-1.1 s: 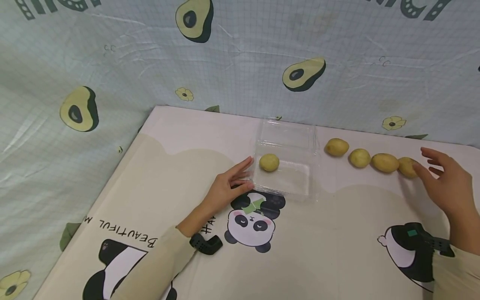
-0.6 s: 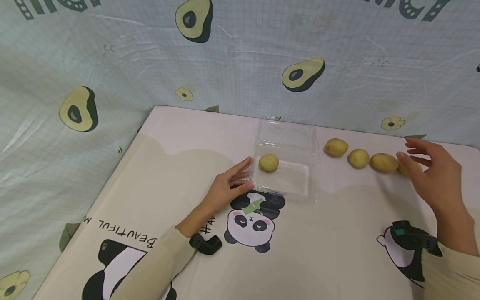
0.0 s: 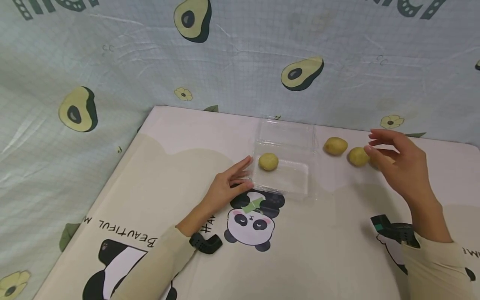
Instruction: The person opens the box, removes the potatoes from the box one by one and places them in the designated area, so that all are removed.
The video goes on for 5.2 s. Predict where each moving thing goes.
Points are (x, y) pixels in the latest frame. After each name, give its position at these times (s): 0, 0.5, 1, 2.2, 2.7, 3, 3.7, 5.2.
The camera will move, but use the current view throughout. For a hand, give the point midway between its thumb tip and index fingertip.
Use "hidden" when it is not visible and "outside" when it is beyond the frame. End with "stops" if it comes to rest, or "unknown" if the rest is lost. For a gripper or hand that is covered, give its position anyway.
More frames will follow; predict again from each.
small yellow potato: (269, 162) (269, 162) (269, 162) (270, 163) (268, 164) (269, 166) (267, 167) (283, 156)
right hand: (365, 141) (332, 145) (297, 152) (266, 165) (265, 167) (265, 169) (263, 169) (280, 159)

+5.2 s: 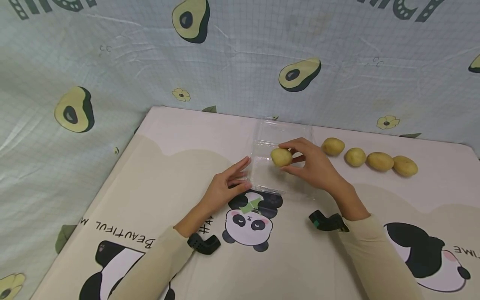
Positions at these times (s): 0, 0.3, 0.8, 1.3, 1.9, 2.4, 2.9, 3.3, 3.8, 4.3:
small yellow potato: (281, 157) (295, 152) (327, 147) (361, 146) (403, 149) (428, 156) (438, 163) (434, 168) (428, 169) (428, 170)
right hand: (278, 159) (290, 154) (323, 150) (357, 147) (399, 148) (427, 153) (436, 160) (434, 166) (428, 167) (429, 169)

